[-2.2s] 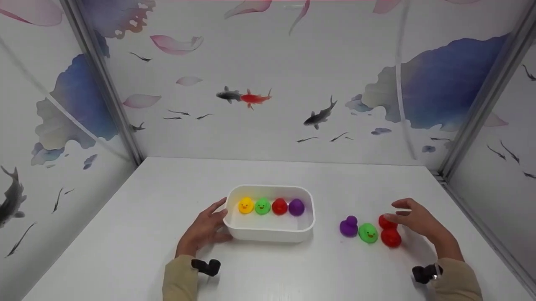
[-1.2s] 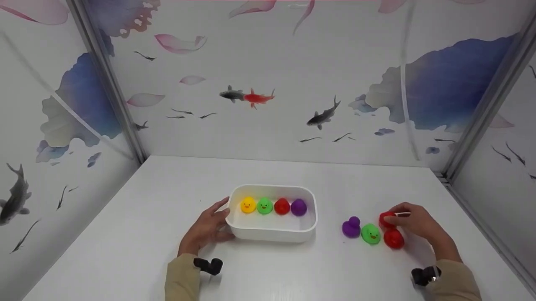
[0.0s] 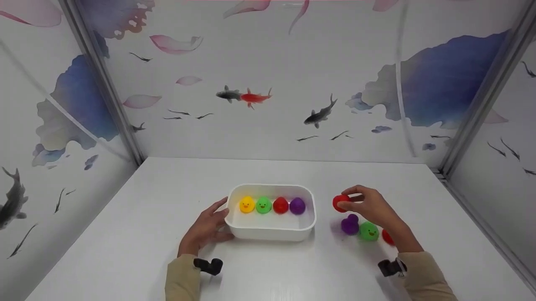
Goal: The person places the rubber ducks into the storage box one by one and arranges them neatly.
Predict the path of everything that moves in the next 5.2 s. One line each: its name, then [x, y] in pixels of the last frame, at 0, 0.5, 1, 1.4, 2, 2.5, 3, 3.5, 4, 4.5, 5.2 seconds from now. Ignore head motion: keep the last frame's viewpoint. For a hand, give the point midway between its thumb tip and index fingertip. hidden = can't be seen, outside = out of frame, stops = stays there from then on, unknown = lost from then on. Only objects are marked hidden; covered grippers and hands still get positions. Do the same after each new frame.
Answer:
red rubber duck: [341, 203] [309, 197] [287, 193] [267, 194] [250, 205] [246, 212] [243, 218] stops
right hand: [343, 199] [310, 195] [288, 191] [269, 192] [252, 203] [248, 209] [246, 215] [253, 206] [285, 203] [326, 206] [367, 201]

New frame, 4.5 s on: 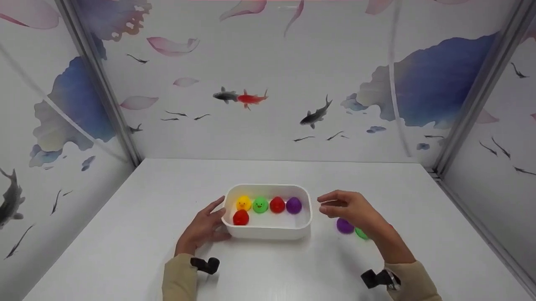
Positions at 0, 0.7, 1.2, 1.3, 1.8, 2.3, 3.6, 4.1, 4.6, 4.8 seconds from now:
purple rubber duck: [345, 225] [345, 225] [345, 225] [345, 225] [345, 225] [345, 223] [335, 213] [327, 210] [307, 208] [297, 206]
right hand: [322, 204] [362, 200] [354, 207] [354, 209] [349, 212] [348, 215] [338, 209] [329, 209] [309, 206] [300, 203]

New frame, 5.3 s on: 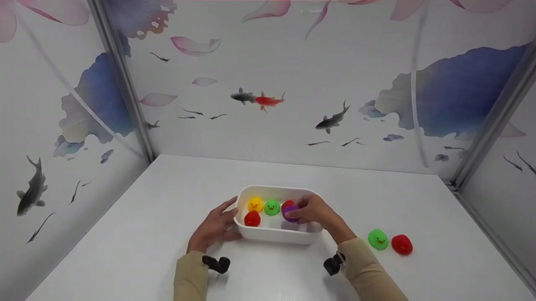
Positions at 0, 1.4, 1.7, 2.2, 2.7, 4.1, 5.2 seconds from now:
purple rubber duck: [291, 213] [269, 220] stops
right hand: [293, 212] [270, 220] [270, 219] [272, 220] [289, 213] [381, 215] [382, 235]

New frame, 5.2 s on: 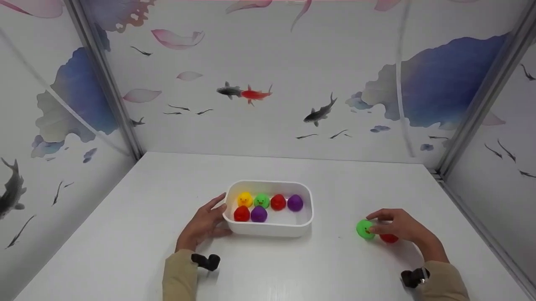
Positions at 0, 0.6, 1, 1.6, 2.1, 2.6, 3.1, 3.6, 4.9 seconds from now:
green rubber duck: [366, 229] [365, 226] [361, 213] [354, 202] [326, 194] [297, 188] [279, 195] [278, 206] [276, 215]
right hand: [370, 225] [368, 223] [365, 211] [358, 200] [329, 193] [302, 187] [283, 195] [283, 204] [278, 210]

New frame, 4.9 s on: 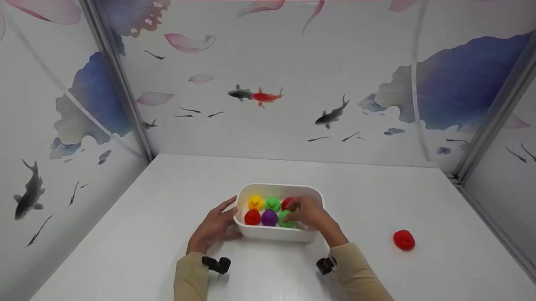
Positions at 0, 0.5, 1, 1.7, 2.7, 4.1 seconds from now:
red rubber duck: [404, 240] [404, 240] [404, 240] [404, 240] [403, 241] [363, 216]
right hand: [288, 214] [308, 201] [354, 204] [403, 213] [407, 238] [366, 214]

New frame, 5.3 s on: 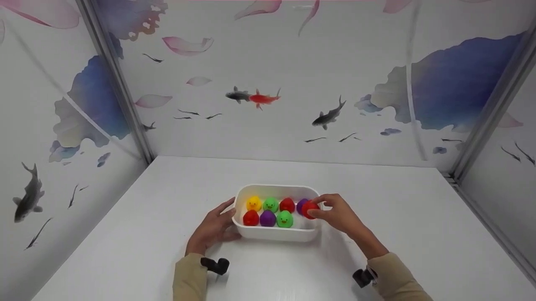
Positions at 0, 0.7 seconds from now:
red rubber duck: [310, 209] [305, 219]

